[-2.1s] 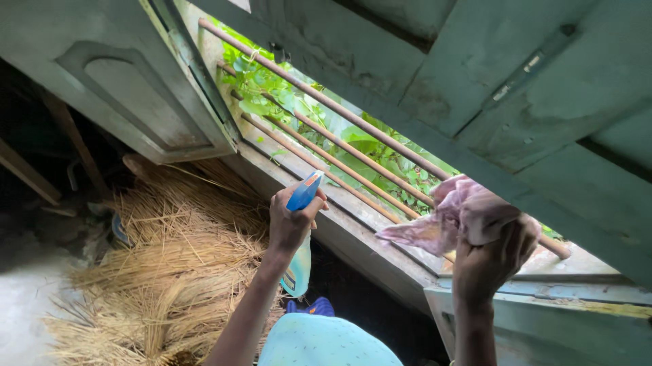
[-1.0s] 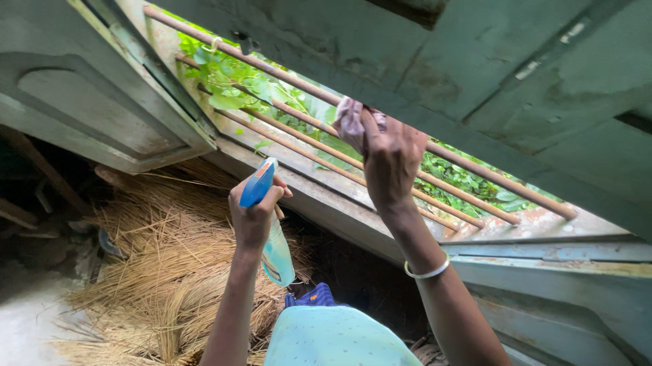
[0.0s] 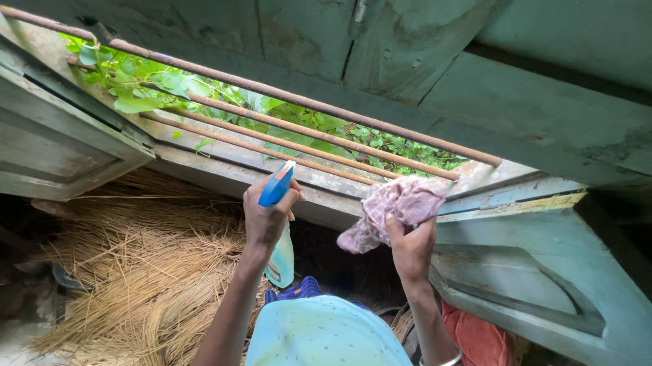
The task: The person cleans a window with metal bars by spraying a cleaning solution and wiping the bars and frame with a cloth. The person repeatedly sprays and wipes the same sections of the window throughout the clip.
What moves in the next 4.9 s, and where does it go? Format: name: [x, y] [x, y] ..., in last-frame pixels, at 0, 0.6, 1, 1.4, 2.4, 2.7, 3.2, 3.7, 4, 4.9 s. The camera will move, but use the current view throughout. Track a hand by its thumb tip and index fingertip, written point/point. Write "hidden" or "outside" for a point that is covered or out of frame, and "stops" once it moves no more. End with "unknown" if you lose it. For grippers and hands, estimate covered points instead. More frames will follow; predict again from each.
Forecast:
spray bottle with blue nozzle: [279, 225] [254, 230] [278, 219] [256, 227] [222, 252] [214, 252] [218, 249] [265, 242] [268, 245] [198, 265]
pink cleaning cloth: [397, 208] [402, 165] [333, 165] [396, 194] [369, 172] [283, 158] [292, 214] [360, 230] [390, 213] [238, 207]
left hand: [292, 190]/[301, 191] [263, 197]/[272, 196] [291, 186]/[299, 187] [266, 195]/[275, 193] [225, 217]/[233, 213] [218, 218]/[227, 216] [221, 214]/[229, 210] [277, 206]/[284, 208] [279, 210]/[286, 212] [197, 230]/[207, 229]
right hand: [390, 216]/[417, 196] [384, 171]/[403, 152] [327, 183]/[331, 158] [387, 198]/[422, 181] [353, 168]/[361, 156] [253, 171]/[252, 162] [295, 186]/[290, 191] [377, 218]/[371, 208] [398, 204]/[412, 193] [237, 205]/[230, 202]

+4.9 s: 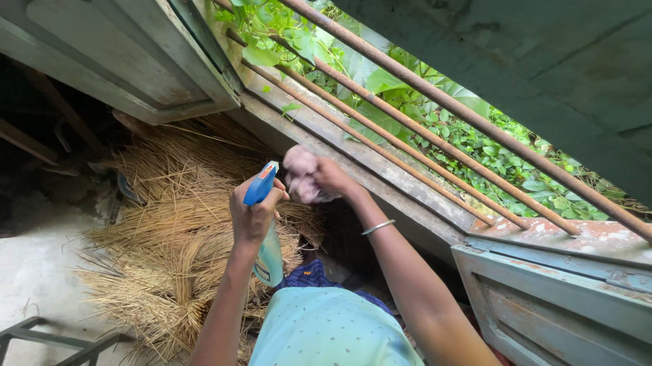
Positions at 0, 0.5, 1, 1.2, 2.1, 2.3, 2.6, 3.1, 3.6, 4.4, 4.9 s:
spray bottle with blue nozzle: [266, 225] [286, 221] [315, 218] [303, 215] [344, 220] [345, 219] [344, 221] [346, 230] [348, 234] [317, 227] [317, 228]
pink cleaning cloth: [306, 175] [352, 210] [440, 226] [402, 232] [434, 227] [434, 225] [431, 207] [429, 239] [438, 239] [345, 220] [430, 233]
left hand: [275, 190]/[284, 192] [297, 189]/[305, 191] [333, 188]/[340, 190] [320, 186]/[327, 189] [375, 188]/[366, 190] [377, 188]/[368, 191] [375, 188]/[368, 189] [377, 199]/[373, 202] [383, 205]/[379, 207] [342, 195]/[340, 200] [342, 195]/[341, 203]
right hand: [305, 173]/[299, 167] [364, 201]/[359, 191] [452, 222]/[454, 222] [419, 222]/[409, 218] [450, 218]/[463, 214] [452, 213]/[463, 212] [425, 201]/[433, 201] [439, 232]/[445, 226] [448, 231]/[463, 222] [346, 218]/[353, 194] [449, 228]/[459, 219]

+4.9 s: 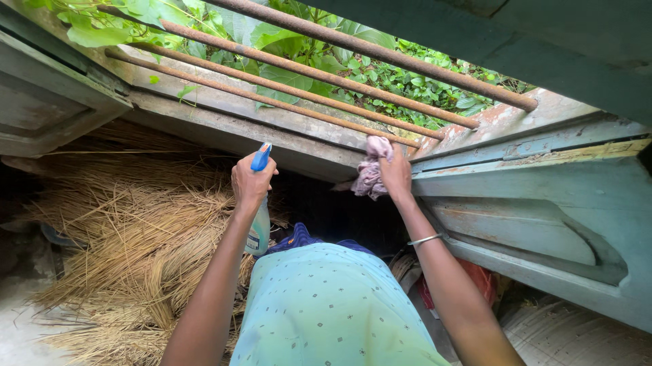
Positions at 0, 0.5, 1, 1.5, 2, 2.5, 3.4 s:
spray bottle with blue nozzle: [259, 200] [255, 202] [249, 205] [249, 203] [253, 198] [261, 196] [285, 210]
pink cleaning cloth: [371, 169] [380, 170] [388, 169] [416, 168] [413, 169] [382, 167] [363, 182]
left hand: [272, 159]/[274, 168] [268, 161]/[270, 170] [262, 164]/[264, 171] [263, 163]/[266, 171] [268, 159]/[271, 167] [277, 156]/[274, 164] [298, 168]/[288, 177]
right hand: [384, 157]/[391, 146] [395, 164]/[418, 153] [408, 163]/[403, 151] [444, 165]/[431, 141] [430, 162]/[415, 144] [410, 159]/[393, 144] [376, 163]/[367, 168]

